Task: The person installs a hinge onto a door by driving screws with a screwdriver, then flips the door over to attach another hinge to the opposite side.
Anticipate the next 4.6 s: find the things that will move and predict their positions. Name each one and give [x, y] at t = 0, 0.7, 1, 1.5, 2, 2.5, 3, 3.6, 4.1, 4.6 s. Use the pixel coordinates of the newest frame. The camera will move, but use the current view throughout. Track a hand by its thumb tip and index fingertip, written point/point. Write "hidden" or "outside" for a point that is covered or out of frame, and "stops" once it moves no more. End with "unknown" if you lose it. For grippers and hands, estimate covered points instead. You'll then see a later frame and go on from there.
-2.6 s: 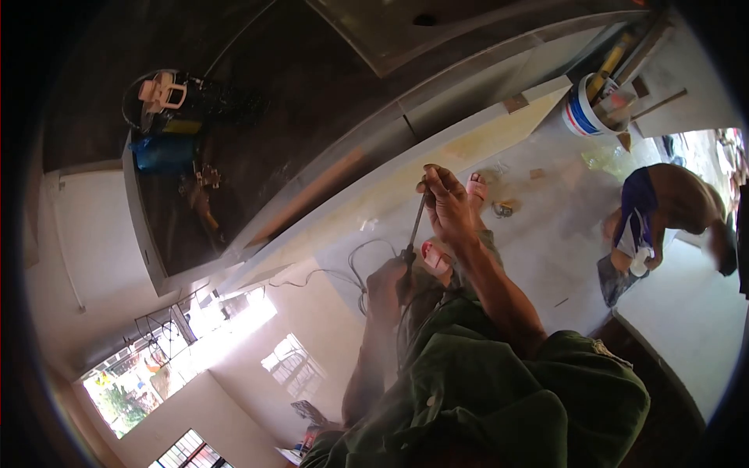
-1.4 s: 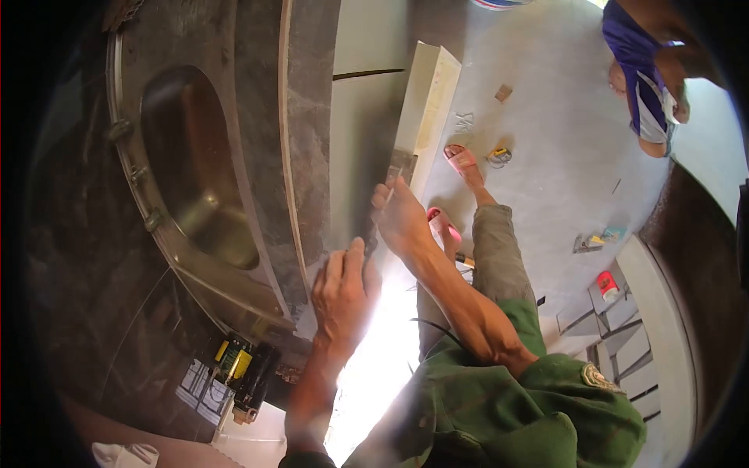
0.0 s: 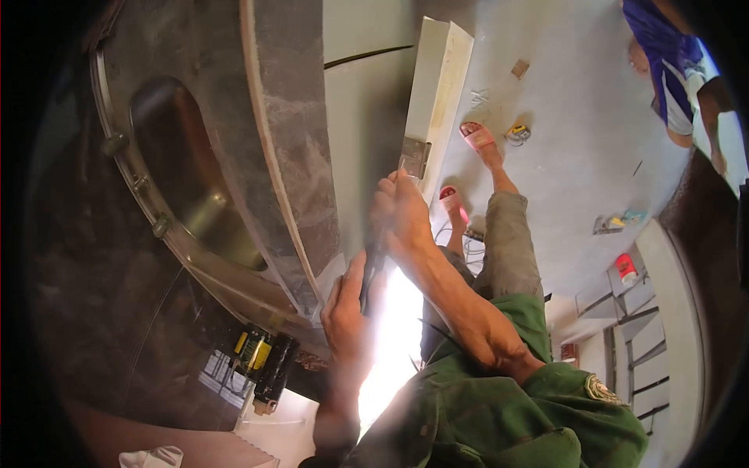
black-handled screwdriver: [378, 248] [380, 208] [382, 203] [381, 202] [382, 205] [385, 204] [387, 196] [386, 193] [376, 202] [375, 190]
pale yellow cabinet door: [431, 135] [458, 142] [458, 133] [458, 125] [450, 120] [432, 117] [404, 157] [438, 140] [488, 121] [498, 125]
metal hinge: [414, 157] [441, 154] [439, 146] [436, 140] [431, 136] [420, 138] [398, 179] [425, 156] [455, 143] [464, 145]
left hand: [379, 279]/[360, 256] [378, 234]/[376, 213] [383, 232]/[381, 208] [385, 235]/[382, 207] [384, 234]/[381, 207] [377, 228]/[378, 206] [372, 235]/[369, 211] [377, 225]/[381, 202] [385, 197]/[391, 200] [390, 199]/[374, 175]
right hand: [401, 170]/[394, 179] [416, 155]/[401, 156] [415, 154]/[399, 151] [418, 152]/[407, 155] [415, 150]/[407, 155] [417, 151]/[403, 149] [407, 193]/[394, 190] [420, 142]/[411, 142] [418, 144]/[414, 143] [420, 143]/[417, 141]

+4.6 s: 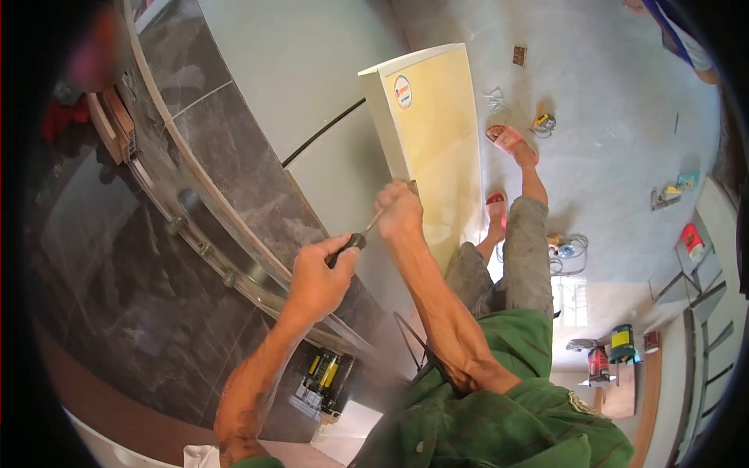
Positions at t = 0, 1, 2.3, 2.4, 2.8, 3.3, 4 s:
pale yellow cabinet door: [438, 158] [449, 165] [450, 170] stops
metal hinge: [412, 188] [418, 195] [419, 202] [419, 201] [418, 198] [421, 201] [416, 194]
left hand: [354, 252]/[347, 232] [361, 263]/[356, 233] [330, 241]/[345, 241] [332, 241]/[345, 244] [366, 265]/[362, 238] [352, 249]/[352, 250] [362, 257]/[360, 239]

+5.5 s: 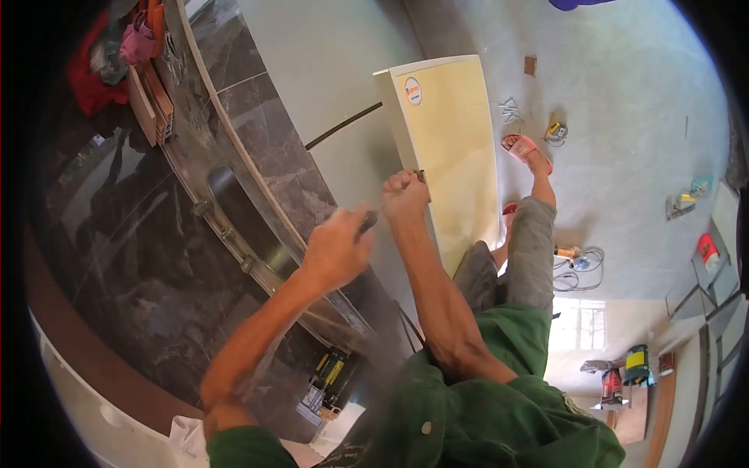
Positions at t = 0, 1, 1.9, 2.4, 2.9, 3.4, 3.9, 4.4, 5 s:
black-handled screwdriver: [369, 220] [368, 214] [371, 217] [373, 220] [374, 224] [390, 225] [395, 218] [398, 214] [402, 217]
left hand: [366, 229]/[365, 202] [362, 225]/[367, 216] [361, 242]/[371, 216] [368, 232]/[370, 213] [368, 232]/[376, 225] [382, 230]/[389, 229] [390, 229]/[386, 210] [395, 234]/[398, 211] [405, 237]/[406, 213]
right hand: [413, 172]/[410, 173] [396, 186]/[386, 191] [563, 276]/[558, 277] [556, 263]/[552, 267] [491, 219]/[492, 220] [419, 188]/[413, 200] [421, 176]/[417, 186] [428, 177]/[421, 183] [429, 182]/[422, 185]

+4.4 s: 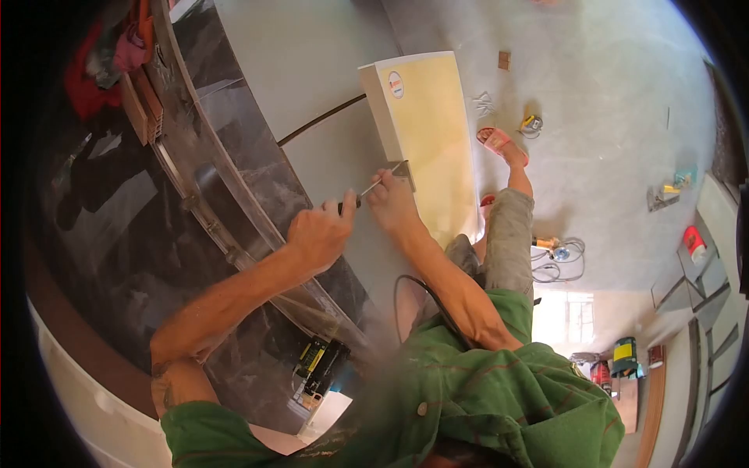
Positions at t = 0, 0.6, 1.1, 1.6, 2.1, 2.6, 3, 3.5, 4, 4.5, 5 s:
left hand: [352, 217]/[354, 197] [359, 219]/[360, 198] [336, 211]/[353, 227] [334, 216]/[347, 225] [344, 216]/[346, 214] [359, 235]/[353, 215] [347, 210]/[351, 206] [331, 218]/[349, 238] [340, 228]/[350, 232] [348, 234]/[339, 221] [322, 220]/[337, 230]
right hand: [388, 167]/[380, 172] [388, 171]/[381, 174] [388, 168]/[381, 170] [389, 167]/[380, 170] [384, 173]/[379, 178] [388, 170]/[379, 173] [388, 170]/[379, 173] [390, 171]/[382, 173] [394, 170]/[389, 171] [382, 175]/[378, 175] [375, 178]/[373, 176]

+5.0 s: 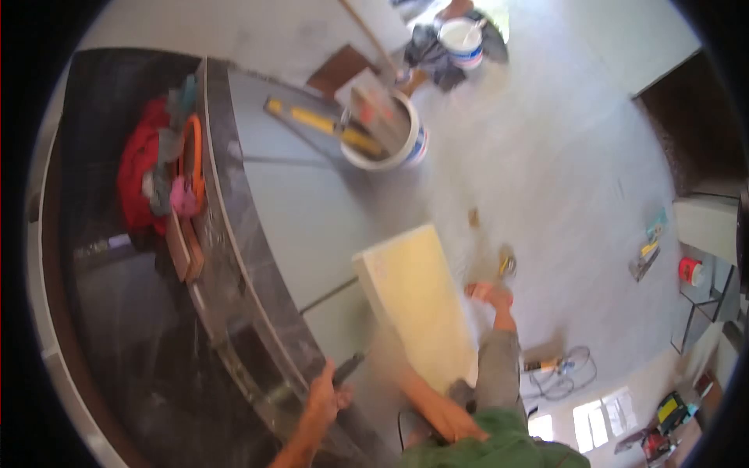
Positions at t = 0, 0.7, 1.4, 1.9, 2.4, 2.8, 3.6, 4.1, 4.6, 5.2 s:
black-handled screwdriver: [355, 360] [362, 355] [363, 357] [361, 356] [364, 357] [366, 356] [368, 355] [368, 353] stops
left hand: [333, 365]/[345, 372] [347, 364]/[354, 368] [360, 363]/[356, 353] [346, 369]/[351, 370] [356, 369]/[360, 370] [365, 369]/[355, 358] [362, 357]/[369, 357] [364, 361]/[360, 349] [365, 357]/[360, 350] [368, 362]/[368, 347]
right hand: [373, 338]/[372, 337] [384, 330]/[378, 333] [381, 330]/[377, 332] [382, 329]/[377, 331] [386, 328]/[380, 330] [384, 328]/[378, 331] [389, 325]/[383, 327] [445, 350]/[441, 349] [475, 343]/[472, 346] [481, 346]/[476, 349]

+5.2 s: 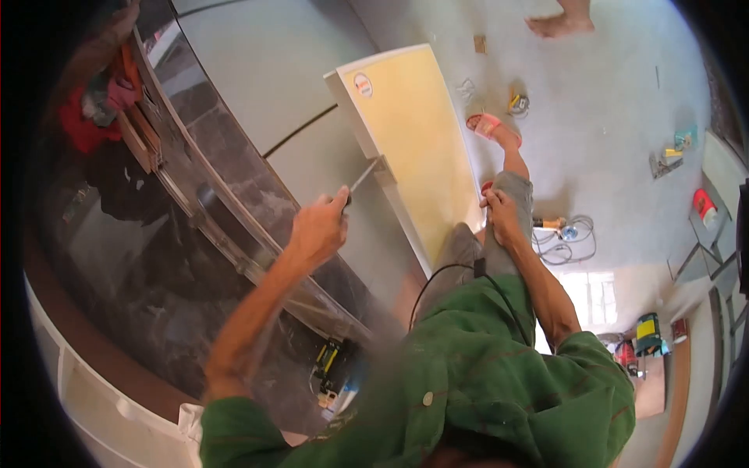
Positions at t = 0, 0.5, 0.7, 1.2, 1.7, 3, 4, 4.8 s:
left hand: [343, 211]/[343, 190] [343, 211]/[340, 195] [337, 209]/[339, 201] [342, 215]/[339, 198] [339, 213]/[340, 194] [337, 207]/[337, 200] [339, 200]/[328, 195] [331, 218]/[333, 217]
right hand: [488, 191]/[482, 194] [487, 192]/[482, 196] [488, 190]/[483, 195] [492, 192]/[486, 192] [493, 191]/[486, 194] [489, 190]/[483, 193] [362, 168]/[358, 176] [364, 168]/[362, 168]

